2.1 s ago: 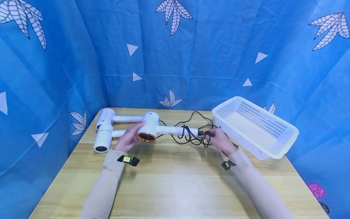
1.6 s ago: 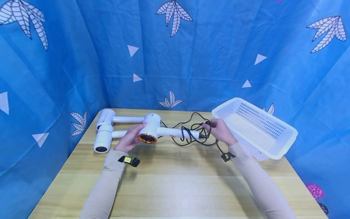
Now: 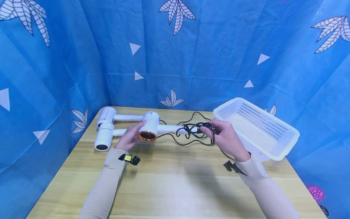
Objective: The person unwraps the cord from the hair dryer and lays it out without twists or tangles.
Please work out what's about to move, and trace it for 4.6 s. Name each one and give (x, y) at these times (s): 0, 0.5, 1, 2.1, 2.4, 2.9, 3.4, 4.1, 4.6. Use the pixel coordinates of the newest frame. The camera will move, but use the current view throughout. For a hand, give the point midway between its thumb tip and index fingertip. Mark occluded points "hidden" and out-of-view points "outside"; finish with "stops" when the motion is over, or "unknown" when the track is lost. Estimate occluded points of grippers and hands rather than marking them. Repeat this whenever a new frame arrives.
right hand: (200, 131) (200, 144) (197, 154) (204, 145) (206, 138) (209, 121) (211, 108) (214, 116) (211, 126)

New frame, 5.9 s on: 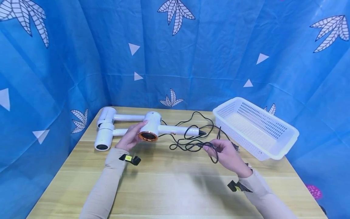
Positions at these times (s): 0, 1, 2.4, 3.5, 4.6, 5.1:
white hair dryer with copper ring and black cord: (155, 128) (154, 127) (153, 127) (144, 121) (106, 131) (113, 150)
left hand: (145, 124) (143, 122) (142, 123) (132, 118) (86, 129) (98, 148)
right hand: (203, 151) (209, 141) (221, 122) (235, 134) (279, 133) (261, 131)

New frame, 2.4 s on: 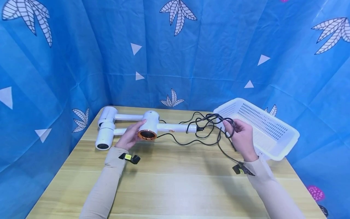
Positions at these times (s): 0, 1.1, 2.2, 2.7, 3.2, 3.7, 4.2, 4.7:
white hair dryer with copper ring and black cord: (154, 127) (145, 121) (108, 131) (114, 150) (119, 153) (119, 153) (117, 153) hidden
left hand: (143, 123) (133, 118) (88, 128) (99, 147) (106, 151) (106, 149) (104, 149) unknown
right hand: (222, 123) (236, 135) (280, 134) (262, 132) (246, 136) (237, 142) (248, 155) unknown

